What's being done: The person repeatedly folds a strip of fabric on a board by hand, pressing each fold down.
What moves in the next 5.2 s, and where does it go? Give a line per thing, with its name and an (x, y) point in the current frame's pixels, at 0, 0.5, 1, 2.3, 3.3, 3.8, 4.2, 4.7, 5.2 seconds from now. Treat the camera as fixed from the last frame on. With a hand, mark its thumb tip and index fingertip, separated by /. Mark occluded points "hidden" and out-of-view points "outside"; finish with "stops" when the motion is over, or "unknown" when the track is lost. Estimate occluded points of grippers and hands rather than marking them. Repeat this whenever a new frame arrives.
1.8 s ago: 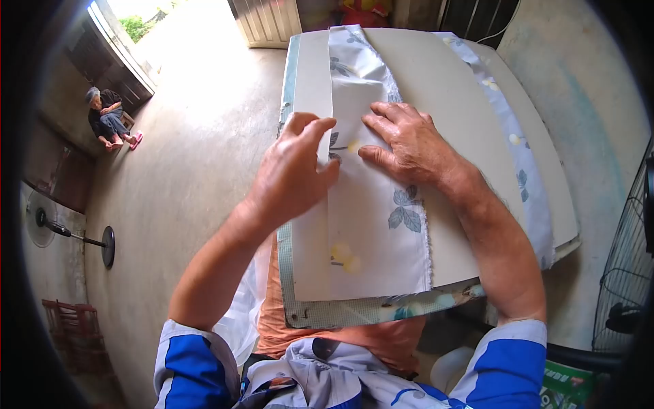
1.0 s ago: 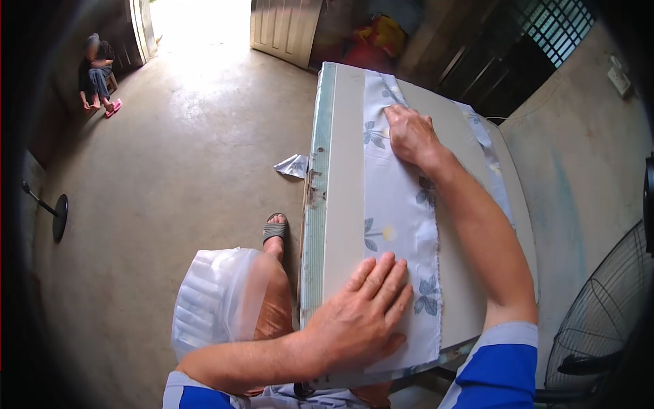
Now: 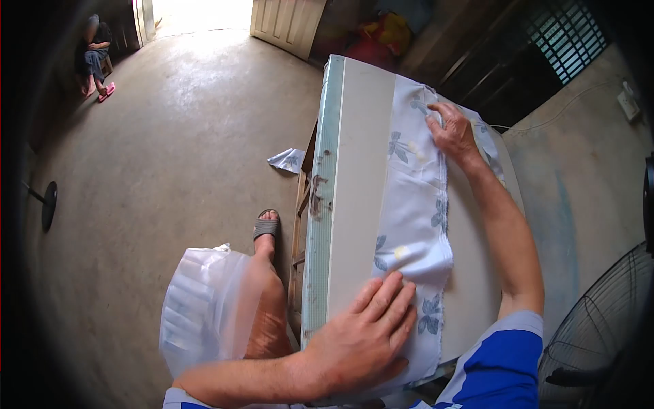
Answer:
wide white floral fabric strip: (417, 194) (430, 265) (436, 274) (443, 308) (443, 314) (440, 302) (438, 298) (438, 300) (442, 310)
left hand: (400, 353)/(410, 309) (385, 371)/(411, 331) (391, 380)/(414, 335) (381, 378)/(398, 356) (383, 370)/(387, 363) (384, 358)/(390, 337) (383, 354)/(387, 331) (385, 358)/(406, 342) (384, 357)/(388, 347)
right hand: (428, 118)/(430, 106) (456, 306)/(460, 280) (410, 298)/(411, 259) (429, 373)/(439, 359) (435, 362)/(441, 357) (442, 346)/(456, 327) (436, 344)/(456, 327) (437, 343)/(464, 324) (433, 368)/(460, 353)

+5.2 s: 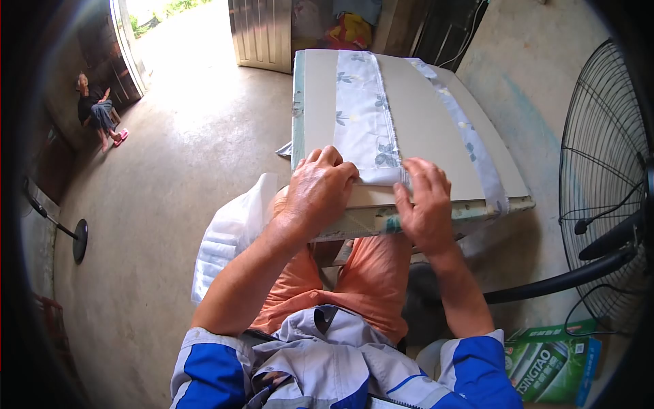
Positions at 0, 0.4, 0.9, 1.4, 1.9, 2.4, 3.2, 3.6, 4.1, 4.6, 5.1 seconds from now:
left hand: (349, 180)/(352, 176) (347, 180)/(350, 176) (346, 186)/(346, 179) (424, 229)/(416, 184) (434, 235)/(436, 210) (385, 190)/(382, 176) (362, 215)/(364, 184) (373, 220)/(364, 183) (358, 218)/(348, 183) (356, 216)/(347, 190) (340, 182)/(331, 149)
right hand: (396, 187)/(406, 158) (357, 234)/(368, 185) (379, 228)/(391, 186) (388, 227)/(388, 194) (384, 226)/(388, 195) (378, 225)/(389, 191) (379, 226)/(386, 187) (379, 224)/(387, 187) (378, 226)/(387, 187) (390, 191)/(392, 173) (378, 183)/(381, 161)

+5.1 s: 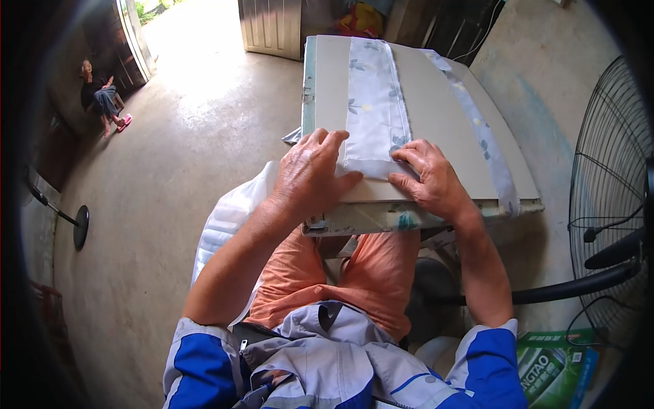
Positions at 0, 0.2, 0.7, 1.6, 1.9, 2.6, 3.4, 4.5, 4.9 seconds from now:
left hand: (353, 175)/(344, 139) (349, 177)/(342, 140) (358, 163)/(345, 157) (350, 167)/(338, 162) (352, 166)/(339, 163) (403, 231)/(406, 182) (386, 221)/(369, 177) (379, 219)/(381, 178) (384, 225)/(374, 176)
right hand: (392, 177)/(396, 155) (392, 178)/(394, 157) (392, 178)/(394, 159) (420, 181)/(425, 156) (394, 204)/(396, 170) (398, 208)/(401, 177) (406, 209)/(416, 181) (361, 230)/(381, 176) (380, 232)/(403, 183)

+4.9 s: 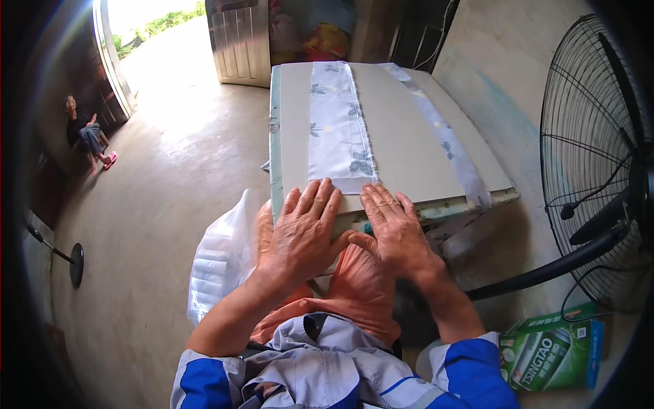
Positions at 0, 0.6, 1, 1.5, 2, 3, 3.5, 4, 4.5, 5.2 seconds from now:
wide white floral fabric strip: (337, 128) (334, 127) (334, 126) (341, 126) (340, 125) (329, 128) (329, 127) (327, 131) stops
left hand: (351, 233)/(335, 190) (346, 240)/(330, 197) (332, 214)/(324, 183) (333, 195)/(331, 186) (334, 190)/(332, 179) (323, 199)/(327, 190) (326, 202)/(329, 192) (324, 205)/(325, 201) (312, 205)/(317, 192) (314, 191)/(308, 171)
right hand: (347, 240)/(364, 192) (361, 226)/(363, 193) (366, 211)/(364, 185) (366, 193)/(363, 185) (368, 190)/(367, 185) (358, 199)/(350, 183) (363, 198)/(358, 188) (365, 201)/(362, 192) (373, 205)/(369, 194) (372, 190)/(377, 170)

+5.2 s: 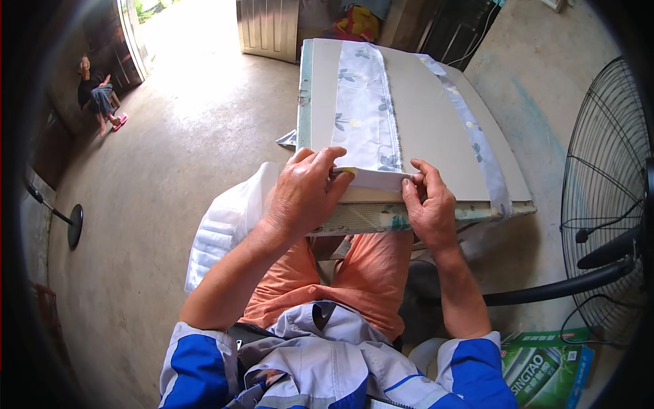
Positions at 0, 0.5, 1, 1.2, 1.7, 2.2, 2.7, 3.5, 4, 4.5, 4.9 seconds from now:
left hand: (347, 175)/(342, 153) (347, 175)/(334, 147) (346, 176)/(332, 147) (345, 177)/(331, 147) (343, 177)/(330, 145) (344, 178)/(332, 145) (414, 236)/(402, 177) (371, 207)/(361, 179) (363, 195)/(358, 177) (356, 183)/(357, 172) (350, 195)/(353, 188)
right hand: (405, 183)/(413, 163) (402, 184)/(413, 165) (400, 185)/(410, 167) (400, 185)/(411, 165) (335, 218)/(355, 172) (354, 238)/(387, 174) (372, 225)/(381, 178) (369, 221)/(385, 177) (389, 194)/(389, 180) (392, 183)/(393, 173) (401, 200)/(396, 187)

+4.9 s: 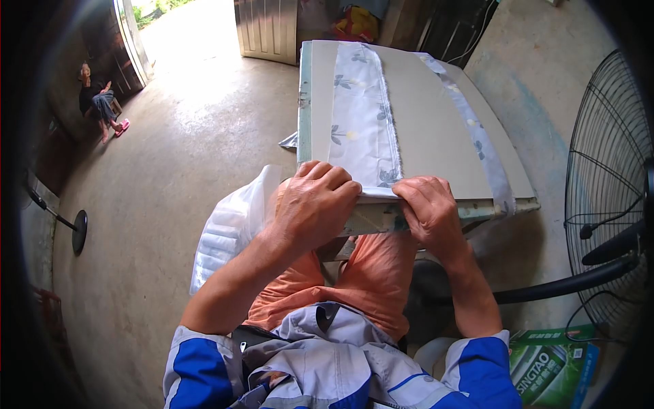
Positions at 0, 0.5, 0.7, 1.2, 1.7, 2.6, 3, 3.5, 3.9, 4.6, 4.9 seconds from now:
left hand: (352, 197)/(355, 190) (336, 185)/(336, 174) (339, 180)/(337, 164) (342, 176)/(334, 158) (338, 178)/(325, 151) (338, 178)/(324, 151) (414, 233)/(406, 178) (375, 221)/(352, 170) (367, 206)/(358, 176) (357, 189)/(356, 174) (353, 179)/(354, 170)
right hand: (403, 200)/(398, 188) (404, 193)/(407, 175) (405, 187)/(409, 168) (399, 184)/(411, 162) (399, 185)/(413, 163) (360, 241)/(385, 176) (372, 221)/(379, 178) (363, 237)/(383, 176) (374, 223)/(386, 176) (386, 189)/(385, 179) (392, 184)/(390, 172)

